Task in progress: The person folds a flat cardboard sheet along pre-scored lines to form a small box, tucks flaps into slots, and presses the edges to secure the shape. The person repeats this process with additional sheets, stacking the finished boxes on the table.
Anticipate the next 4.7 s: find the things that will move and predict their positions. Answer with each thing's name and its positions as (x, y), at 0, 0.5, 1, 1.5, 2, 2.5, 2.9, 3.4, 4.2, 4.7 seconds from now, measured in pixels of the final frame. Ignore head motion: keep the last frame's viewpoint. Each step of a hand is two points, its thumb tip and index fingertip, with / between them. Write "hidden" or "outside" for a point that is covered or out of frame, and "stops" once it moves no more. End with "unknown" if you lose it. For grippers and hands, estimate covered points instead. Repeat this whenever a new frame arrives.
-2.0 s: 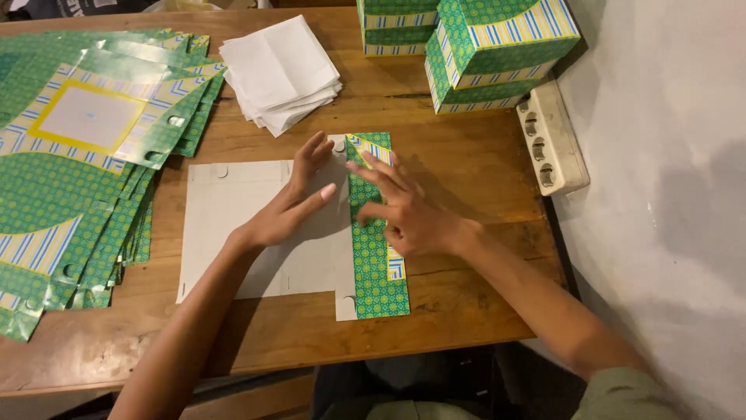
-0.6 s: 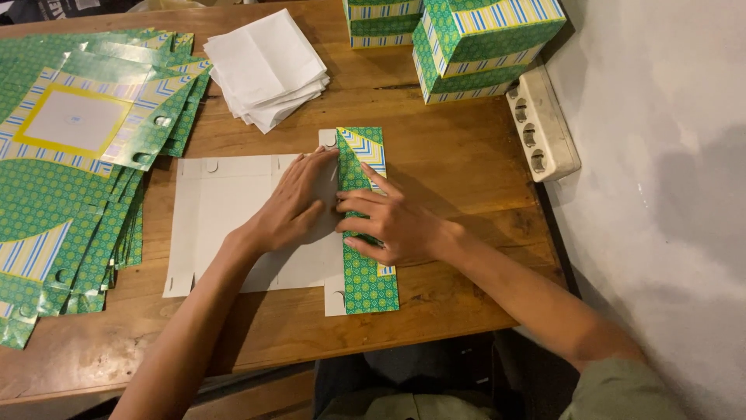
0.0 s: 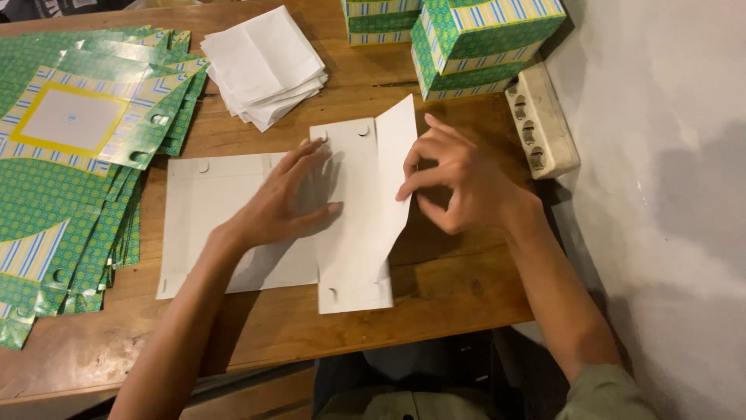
green patterned cardboard box blank: (291, 217) (300, 205) (287, 202) (296, 204) (285, 206) (280, 210) stops
left hand: (335, 218)/(331, 155) (116, 169)/(244, 181) (55, 113)/(93, 95) (333, 202)/(339, 177) (367, 230)/(360, 175) (367, 234)/(357, 175) stops
right hand: (422, 196)/(406, 199) (463, 136)/(481, 147) (410, 163)/(418, 166) (410, 186)/(430, 191) (389, 160)/(385, 170) (372, 178)/(372, 165) (369, 155)/(375, 138) (372, 218)/(368, 128) (370, 230)/(363, 138) (368, 154)/(370, 128)

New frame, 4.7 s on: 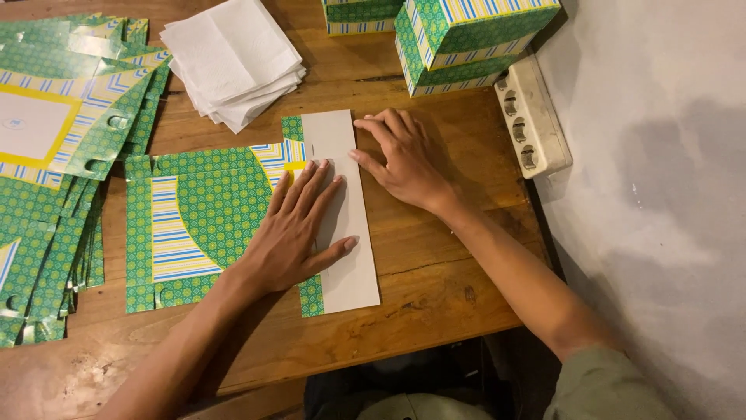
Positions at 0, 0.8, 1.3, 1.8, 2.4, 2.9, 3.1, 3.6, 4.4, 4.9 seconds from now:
green patterned cardboard box blank: (260, 222) (259, 222) (259, 221) (260, 221) (259, 222) (261, 222) (260, 223) (260, 222) (265, 222) (285, 223)
left hand: (354, 244)/(343, 181) (355, 244)/(343, 179) (357, 250)/(343, 180) (357, 251)/(344, 182) (358, 251)/(344, 182) (356, 250)/(344, 180) (357, 252)/(343, 180) (357, 253)/(344, 181) (341, 218)/(311, 155) (348, 245)/(332, 156)
right hand: (353, 155)/(355, 126) (353, 239)/(353, 124) (355, 253)/(351, 134) (354, 193)/(354, 126) (360, 169)/(356, 126) (357, 233)/(355, 128) (354, 254)/(352, 136) (354, 232)/(358, 130) (354, 182)/(360, 133) (352, 195)/(362, 159)

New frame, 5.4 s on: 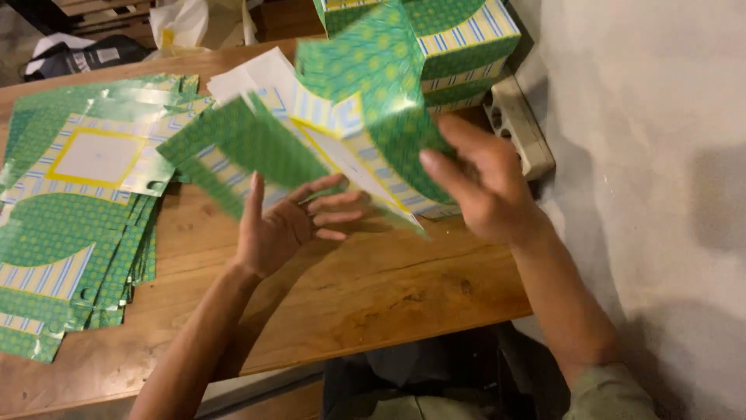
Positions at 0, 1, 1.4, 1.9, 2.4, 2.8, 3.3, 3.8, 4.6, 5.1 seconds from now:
green patterned cardboard box blank: (321, 134) (279, 207) (294, 201) (301, 190) (301, 186) (298, 181) (296, 182) (292, 184) stops
left hand: (249, 175)/(342, 176) (234, 158)/(238, 151) (210, 160)/(187, 134) unknown
right hand: (424, 161)/(410, 156) (312, 304)/(288, 309) (324, 288)/(288, 284) (334, 273)/(301, 266) (339, 274)/(306, 263) (342, 271)/(314, 258) (431, 217)/(381, 193) (379, 226)/(357, 209) (351, 225)/(345, 186) (357, 250)/(345, 180)

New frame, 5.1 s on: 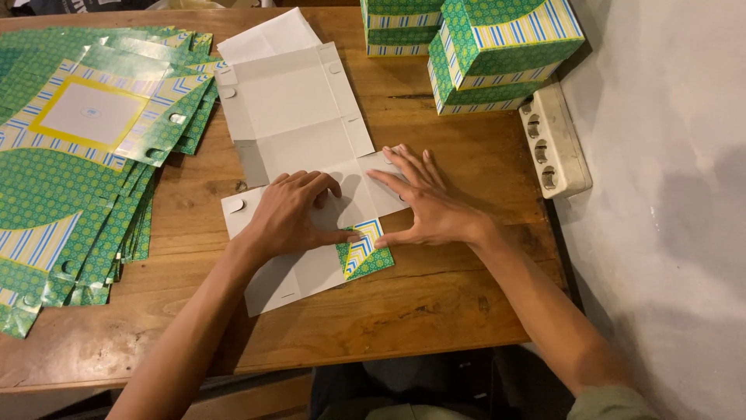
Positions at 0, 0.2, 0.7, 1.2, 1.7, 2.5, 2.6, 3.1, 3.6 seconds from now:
left hand: (352, 240)/(338, 197) (352, 238)/(338, 195) (353, 239)/(338, 197) (352, 240)/(338, 197) (352, 241)/(338, 197) (354, 241)/(338, 198) (354, 240)/(338, 197) (306, 284)/(271, 248) (294, 318)/(243, 280)
right hand: (373, 252)/(367, 175) (377, 269)/(367, 170) (376, 268)/(366, 172) (373, 212)/(365, 172) (373, 247)/(367, 173) (370, 219)/(367, 175) (372, 212)/(369, 176) (379, 242)/(370, 174) (391, 267)/(370, 175)

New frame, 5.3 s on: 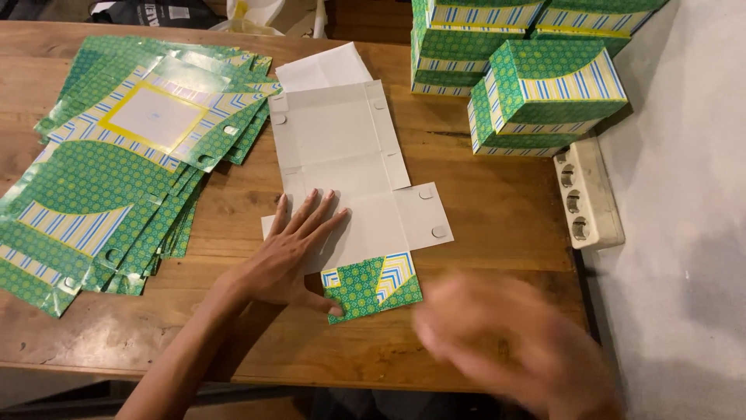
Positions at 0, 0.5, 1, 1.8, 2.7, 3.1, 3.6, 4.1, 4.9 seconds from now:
green patterned cardboard box blank: (347, 196) (344, 197) (342, 200) (346, 200) (349, 199) (346, 200) (347, 201) (352, 212) (358, 213)
left hand: (340, 318)/(348, 211) (328, 292)/(339, 213) (326, 298)/(338, 219) (337, 314)/(346, 213) (339, 316)/(346, 215) (343, 308)/(345, 211) (333, 278)/(346, 233) (335, 293)/(345, 292) (293, 309)/(298, 295)

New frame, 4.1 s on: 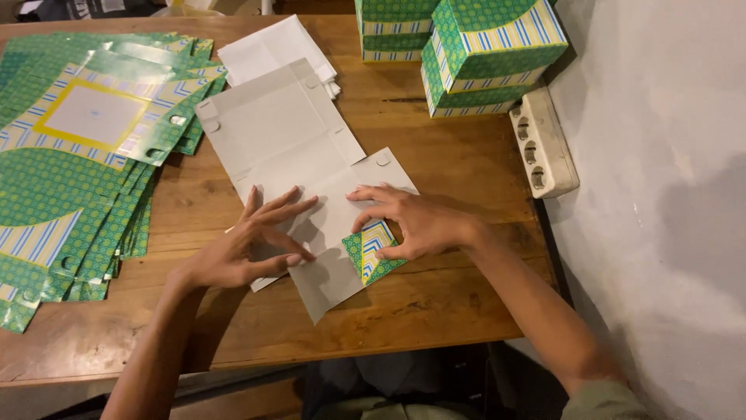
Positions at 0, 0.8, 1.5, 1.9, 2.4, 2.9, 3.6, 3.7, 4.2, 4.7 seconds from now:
green patterned cardboard box blank: (309, 184) (314, 185) (316, 173) (317, 166) (313, 160) (318, 168) (319, 170) (318, 169) (318, 168) (324, 173)
left hand: (300, 266)/(313, 265) (259, 286)/(261, 272) (284, 247)/(276, 203) (316, 246)/(341, 224) (352, 212)/(349, 194) (357, 231)/(353, 212) (352, 223)/(351, 214) (351, 223)/(350, 214) (348, 224)/(350, 213) (355, 227)/(355, 216)
right hand: (379, 258)/(356, 234) (429, 219)/(414, 217) (391, 198)/(419, 205) (392, 168)/(395, 196) (363, 220)/(359, 195) (366, 213)/(365, 205) (359, 260)/(350, 180) (359, 257)/(351, 178) (359, 226)/(353, 182) (359, 221)/(356, 178)

